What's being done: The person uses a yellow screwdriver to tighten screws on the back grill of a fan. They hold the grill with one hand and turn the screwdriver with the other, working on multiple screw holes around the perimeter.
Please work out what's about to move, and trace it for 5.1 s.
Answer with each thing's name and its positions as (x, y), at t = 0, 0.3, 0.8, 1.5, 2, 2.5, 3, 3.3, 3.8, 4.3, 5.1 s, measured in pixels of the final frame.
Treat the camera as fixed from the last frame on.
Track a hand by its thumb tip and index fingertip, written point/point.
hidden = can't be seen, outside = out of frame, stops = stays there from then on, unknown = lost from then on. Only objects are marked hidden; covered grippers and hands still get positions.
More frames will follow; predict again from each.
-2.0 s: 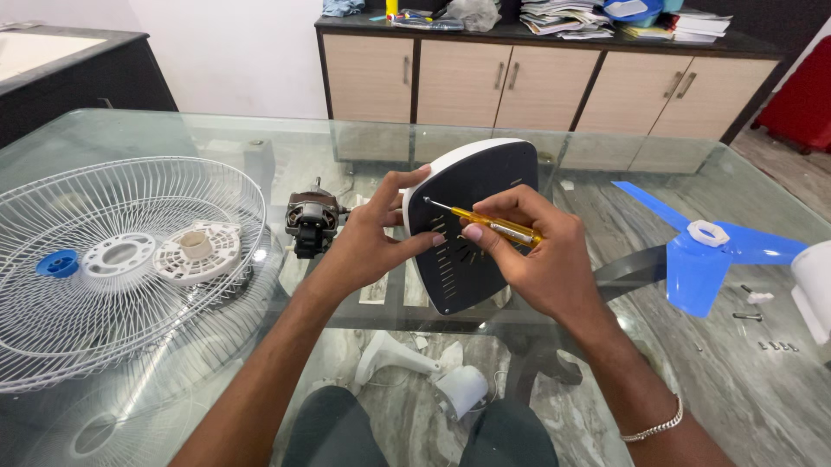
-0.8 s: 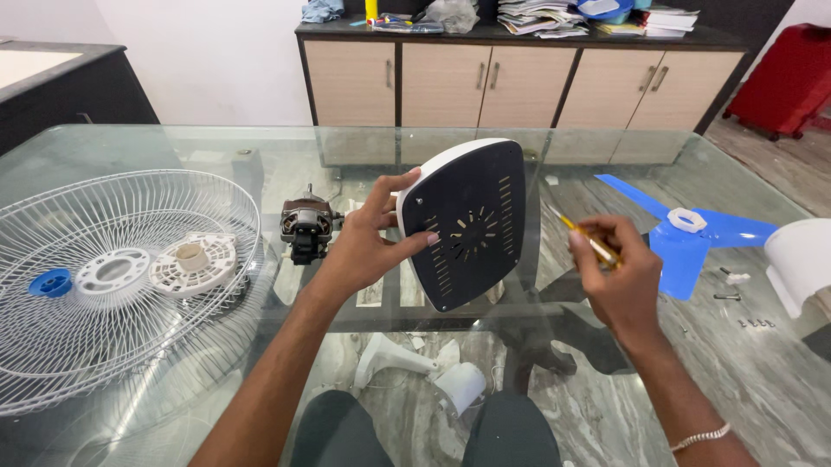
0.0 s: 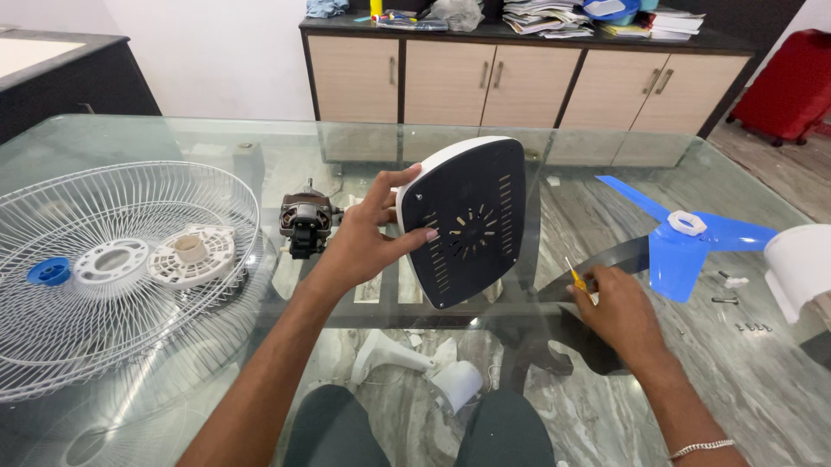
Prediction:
small metal screw: (418, 196) (418, 196) (418, 196) (413, 200) (415, 198) (456, 176) (536, 210) (621, 252) (666, 293) (698, 316) (691, 330)
right hand: (573, 290)/(587, 282) (547, 268)/(558, 258) (456, 204)/(463, 193) (415, 200)/(426, 195) (419, 202)/(423, 196) (461, 182)/(466, 178) (542, 223)/(544, 215) (630, 261)/(630, 250) (674, 300)/(678, 293) (703, 321)/(711, 314) (693, 334)/(698, 326)

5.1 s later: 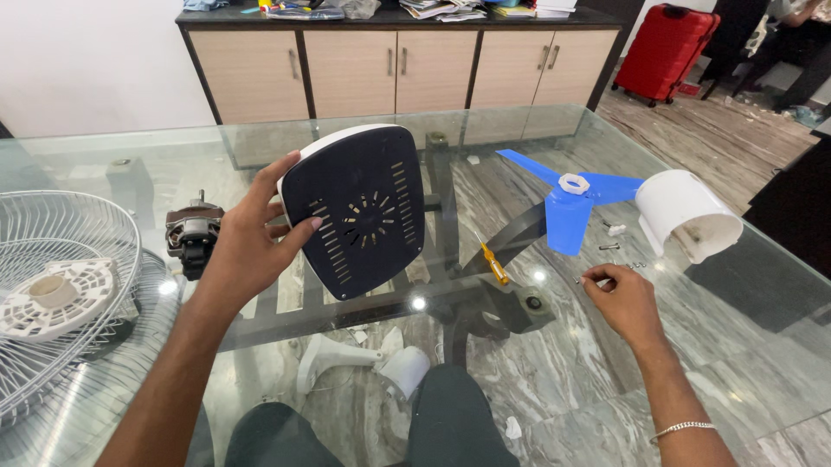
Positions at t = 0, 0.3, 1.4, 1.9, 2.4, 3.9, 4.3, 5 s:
black and white fan base: (355, 211) (355, 212) (355, 213) (352, 212) (347, 213) (341, 207) (341, 236) (320, 240)
left hand: (317, 222)/(297, 153) (318, 222)/(296, 153) (318, 224)/(296, 155) (316, 223)/(293, 155) (315, 224)/(285, 155) (269, 210)/(254, 184) (288, 196)/(217, 136) (342, 218)/(322, 167)
right hand: (584, 282)/(588, 274) (585, 280)/(589, 273) (585, 282)/(589, 273) (597, 266)/(599, 257) (483, 207)/(487, 198) (398, 216)/(398, 191) (392, 218)/(393, 183) (433, 173)/(431, 157)

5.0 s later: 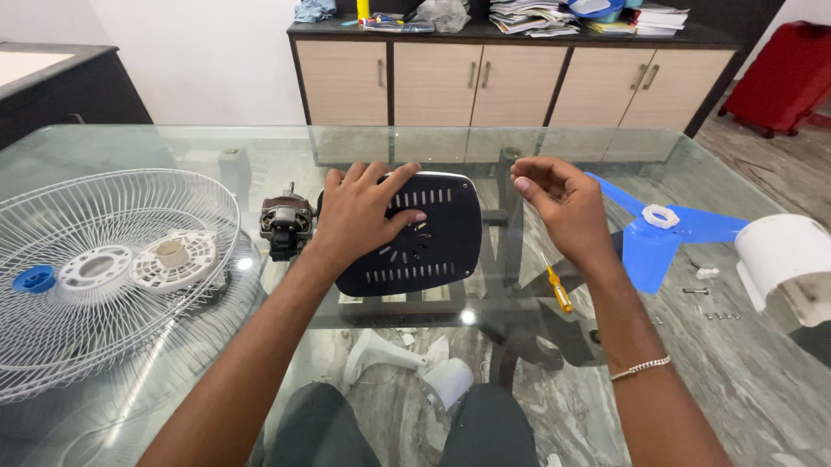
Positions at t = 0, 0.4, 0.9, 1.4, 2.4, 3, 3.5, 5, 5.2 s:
yellow screwdriver: (557, 285) (557, 285) (549, 277) (550, 221) (462, 167) (469, 175) (433, 161) (494, 142) (479, 152)
black and white fan base: (401, 235) (401, 233) (399, 233) (404, 234) (413, 232) (434, 234) (431, 238) (430, 221) (427, 230)
left hand: (424, 217)/(413, 167) (423, 215)/(411, 168) (422, 214)/(407, 169) (409, 208)/(387, 166) (379, 218)/(351, 210) (401, 221)/(390, 152) (399, 218)/(384, 156) (387, 236)/(360, 176) (380, 258)/(347, 209)
right hand: (519, 183)/(519, 167) (559, 263)/(564, 245) (547, 287)/(554, 279) (551, 234)/(554, 215) (460, 173)/(460, 161) (471, 172)/(476, 153) (420, 153)/(431, 154) (496, 136)/(493, 136) (472, 159)/(476, 138)

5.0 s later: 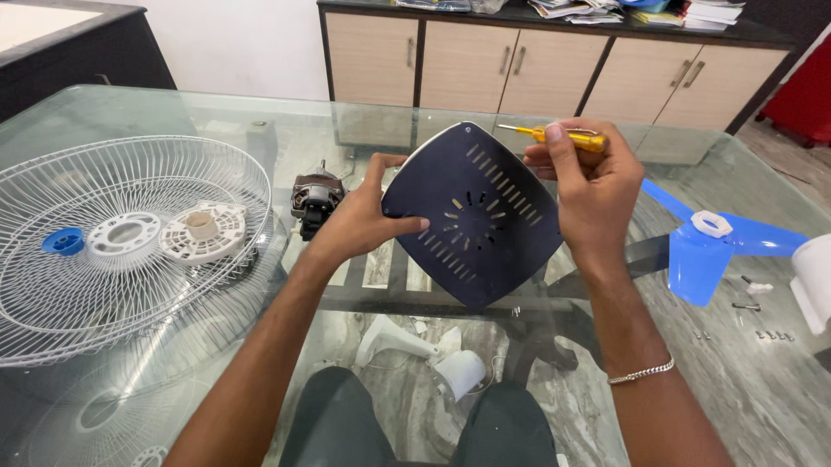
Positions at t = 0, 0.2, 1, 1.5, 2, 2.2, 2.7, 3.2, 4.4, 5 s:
yellow screwdriver: (556, 136) (535, 145) (556, 146) (503, 199) (499, 201) (496, 202) (489, 204) (476, 204) (492, 203) (477, 212)
black and white fan base: (473, 214) (467, 223) (488, 223) (488, 217) (485, 216) (486, 216) (486, 215) stops
left hand: (425, 226)/(401, 161) (414, 248)/(383, 195) (451, 234)/(438, 170) (451, 237)/(440, 170) (448, 221)/(438, 159) (447, 218)/(437, 159) (446, 218)/(431, 171) (449, 219)/(433, 178) (443, 220)/(432, 180) (444, 218)/(439, 175)
right hand: (556, 130)/(553, 130) (525, 153)/(530, 130) (548, 155)/(550, 130) (493, 193)/(505, 188) (492, 194)/(494, 195) (491, 201)/(487, 188) (485, 204)/(479, 190) (469, 202)/(465, 199) (482, 203)/(482, 187) (470, 216)/(470, 204)

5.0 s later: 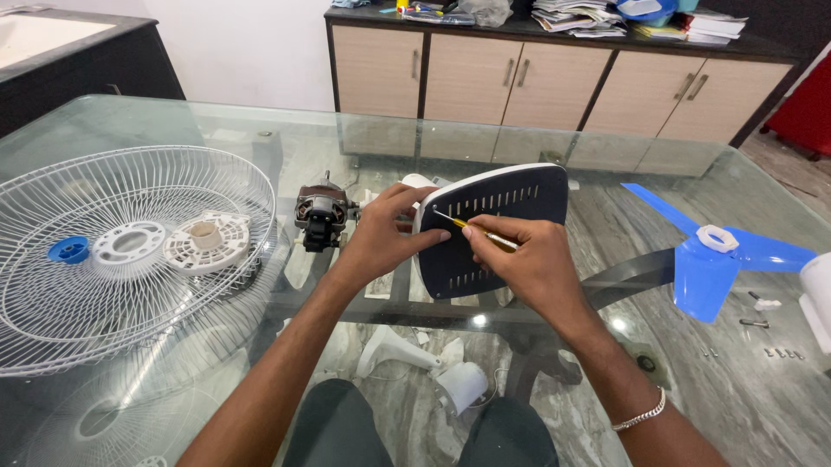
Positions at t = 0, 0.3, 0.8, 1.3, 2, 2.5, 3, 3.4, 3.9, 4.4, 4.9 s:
yellow screwdriver: (478, 231) (478, 229) (469, 225) (471, 226) (469, 225) (457, 213) (488, 230) (484, 234) (479, 236) (452, 232) (442, 225)
right hand: (471, 235)/(471, 223) (471, 231)/(471, 220) (459, 223)/(464, 218) (462, 226)/(471, 215) (464, 234)/(476, 231) (496, 227)/(468, 204) (480, 235)/(483, 222) (479, 235)/(478, 231) (474, 231)/(469, 230) (448, 238)/(460, 236) (471, 243)/(454, 216)

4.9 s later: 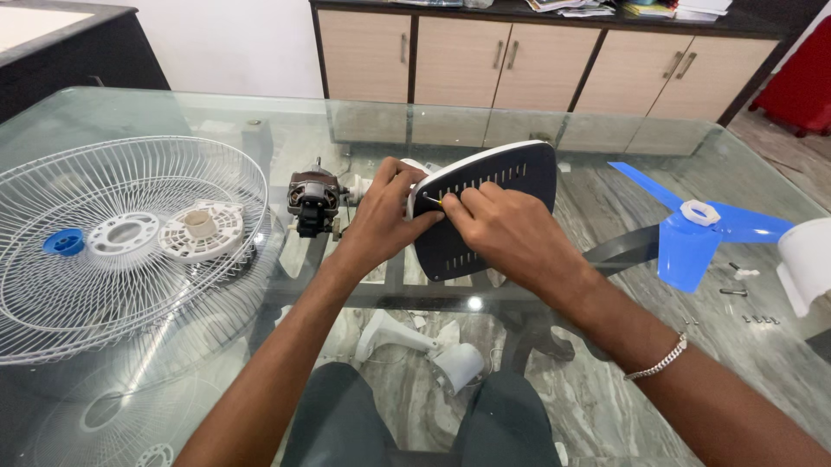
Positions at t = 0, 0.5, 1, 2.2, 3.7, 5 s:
yellow screwdriver: (439, 202) (480, 224) (475, 219) (459, 199) (473, 219) (486, 220)
left hand: (437, 217)/(427, 179) (445, 228)/(431, 183) (449, 223)/(440, 180) (449, 220)/(438, 184) (451, 218)/(443, 183) (450, 231)/(444, 177)
right hand: (468, 220)/(451, 193) (472, 223)/(472, 220) (468, 215)/(469, 210) (492, 210)/(465, 191) (461, 215)/(464, 209) (479, 221)/(476, 216)

